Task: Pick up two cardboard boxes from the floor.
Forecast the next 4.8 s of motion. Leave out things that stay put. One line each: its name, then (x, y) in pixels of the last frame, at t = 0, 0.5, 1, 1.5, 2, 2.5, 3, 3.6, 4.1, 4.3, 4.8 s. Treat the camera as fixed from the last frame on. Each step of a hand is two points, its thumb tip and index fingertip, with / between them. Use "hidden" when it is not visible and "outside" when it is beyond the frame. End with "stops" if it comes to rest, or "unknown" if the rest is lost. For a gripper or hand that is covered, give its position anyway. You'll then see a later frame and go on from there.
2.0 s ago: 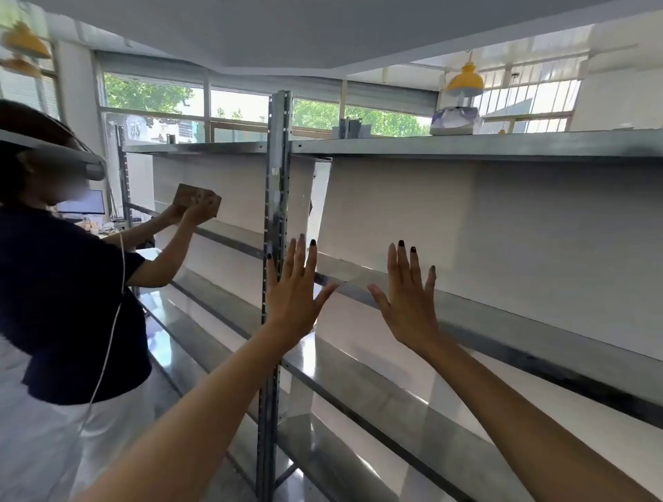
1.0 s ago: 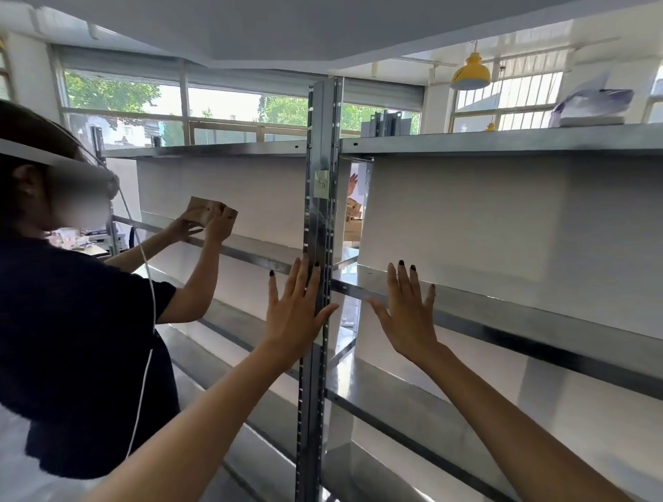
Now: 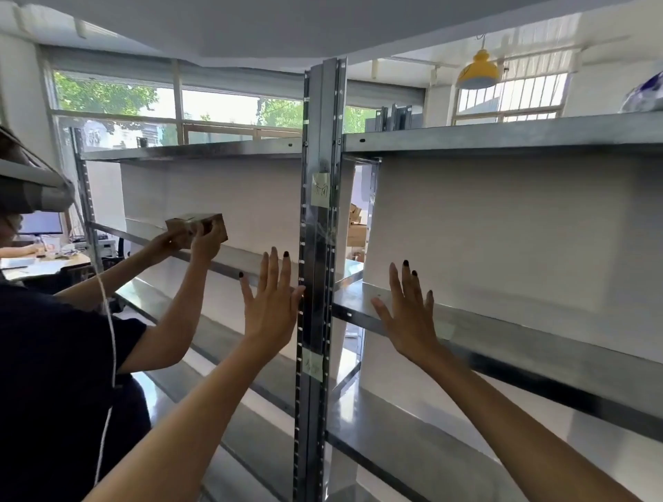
left hand: (302, 285)/(285, 253) (279, 295)/(271, 263) (356, 314)/(347, 277) (461, 345)/(447, 297) outside outside unknown
right hand: (374, 298)/(393, 264) (359, 309)/(376, 277) (398, 324)/(424, 291) (518, 364)/(568, 326) outside unknown

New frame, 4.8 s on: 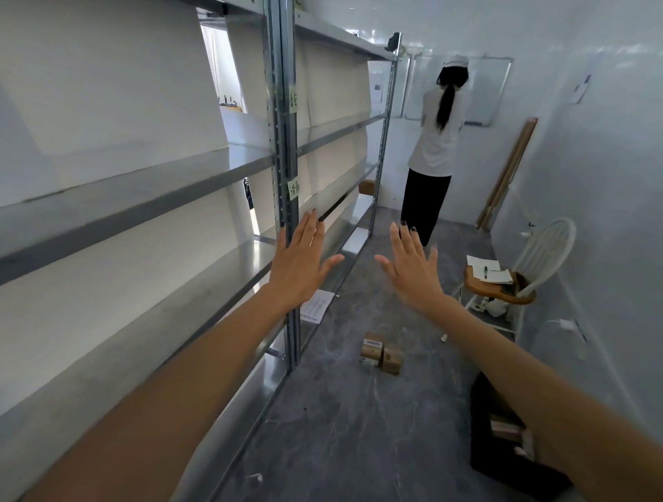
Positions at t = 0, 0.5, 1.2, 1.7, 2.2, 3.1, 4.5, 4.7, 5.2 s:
left hand: (340, 254)/(320, 218) (356, 243)/(342, 207) (387, 217)/(375, 192) (394, 216)/(384, 193) (388, 202)/(381, 182) (399, 197)/(392, 180) (368, 325)/(364, 322) (367, 339)/(359, 333) (369, 346)/(362, 347)
right hand: (378, 254)/(394, 224) (390, 249)/(409, 224) (414, 224)/(430, 206) (419, 223)/(432, 208) (403, 205)/(416, 191) (410, 205)/(423, 192) (388, 327)/(388, 331) (383, 339)/(381, 342) (379, 338)/(379, 341)

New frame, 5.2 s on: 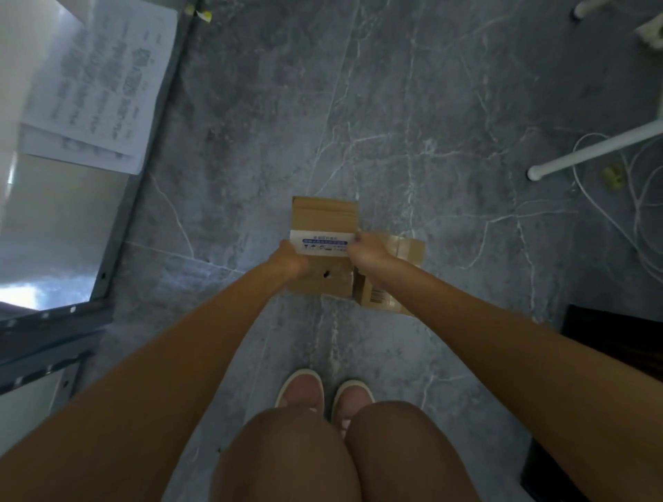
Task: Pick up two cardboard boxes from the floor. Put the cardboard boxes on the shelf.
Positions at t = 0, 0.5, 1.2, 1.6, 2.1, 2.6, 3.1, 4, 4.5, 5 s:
brown cardboard box with white tape and green note: (323, 246) (352, 193) hidden hidden hidden hidden hidden hidden hidden hidden
left hand: (313, 266)/(293, 249) (300, 247)/(303, 210) unknown
right hand: (349, 245)/(347, 245) (446, 193)/(430, 167) unknown

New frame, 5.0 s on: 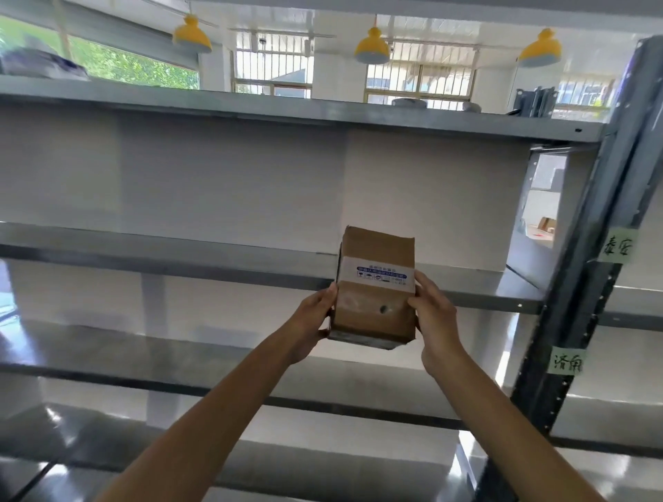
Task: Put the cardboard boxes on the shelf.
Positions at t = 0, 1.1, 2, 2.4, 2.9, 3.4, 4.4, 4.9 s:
brown cardboard box with white tape and green note: (374, 287) (295, 238) (248, 226) (255, 227) (254, 215) (265, 214) (261, 210) (283, 209)
left hand: (335, 283)/(351, 286) (264, 243)/(274, 243) (232, 224)/(237, 230) (232, 230)/(245, 226) (225, 215)/(246, 215) (238, 212)/(248, 215) (259, 223)/(241, 222) (255, 215)/(253, 212)
right hand: (409, 296)/(404, 268) (317, 251)/(315, 222) (244, 233)/(270, 224) (250, 237)/(282, 227) (267, 234)/(274, 219) (284, 234)/(289, 219) (280, 225)/(295, 203) (312, 231)/(313, 218)

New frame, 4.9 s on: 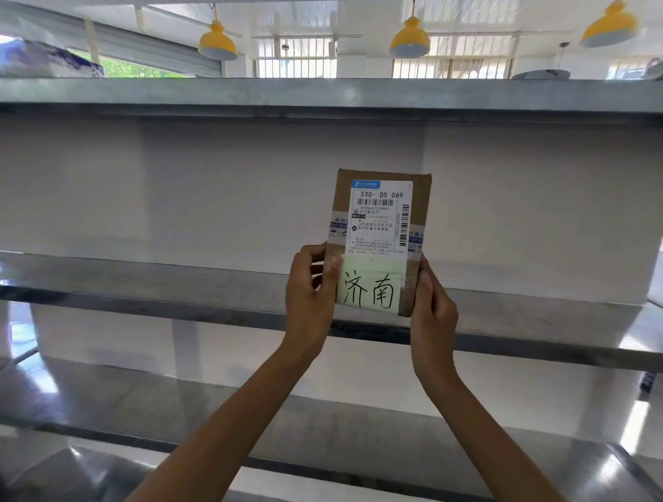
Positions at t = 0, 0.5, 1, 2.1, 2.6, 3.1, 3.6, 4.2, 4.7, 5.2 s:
brown cardboard box with white tape and green note: (376, 242) (387, 235) (369, 252) (340, 226) (251, 244) (117, 262) outside outside (18, 261) outside
left hand: (336, 254)/(332, 248) (328, 253)/(334, 243) (324, 273)/(330, 260) (289, 237)/(298, 231) (193, 250)/(213, 246) (37, 265)/(83, 265) outside outside outside outside
right hand: (423, 276)/(419, 253) (435, 264)/(426, 246) (407, 268)/(408, 249) (382, 257)/(377, 234) (290, 258)/(287, 243) (165, 278)/(166, 256) (57, 296)/(53, 276) (41, 282)/(22, 272) (75, 267)/(67, 254) (39, 253)/(32, 241)

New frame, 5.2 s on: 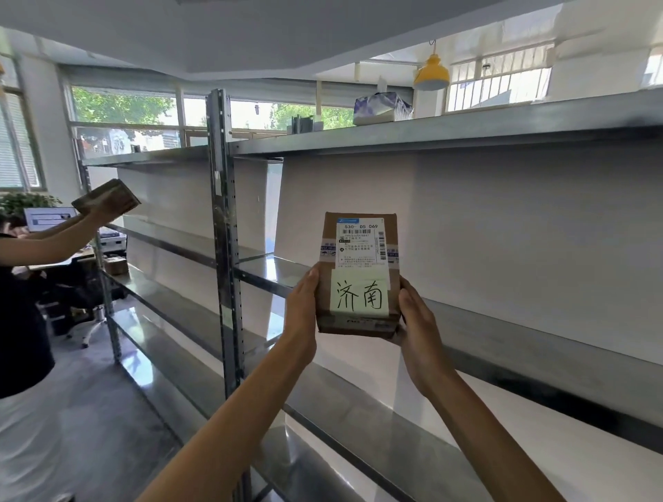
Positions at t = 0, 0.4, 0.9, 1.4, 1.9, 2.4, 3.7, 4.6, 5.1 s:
brown cardboard box with white tape and green note: (358, 274) (314, 263) (283, 263) (281, 256) (285, 244) (261, 229) (275, 226) (245, 219) (238, 222)
left hand: (316, 268)/(333, 269) (276, 258)/(294, 257) (248, 260)/(266, 258) (252, 254)/(265, 254) (257, 243)/(269, 243) (235, 234)/(246, 227) (255, 230)/(263, 221) (228, 226)/(238, 216) (220, 229)/(233, 221)
right hand: (398, 288)/(385, 273) (346, 276)/(339, 264) (311, 278)/(309, 265) (308, 264)/(308, 250) (308, 253)/(308, 239) (279, 248)/(283, 231) (287, 246)/(290, 229) (251, 238)/(257, 222) (243, 241)/(249, 226)

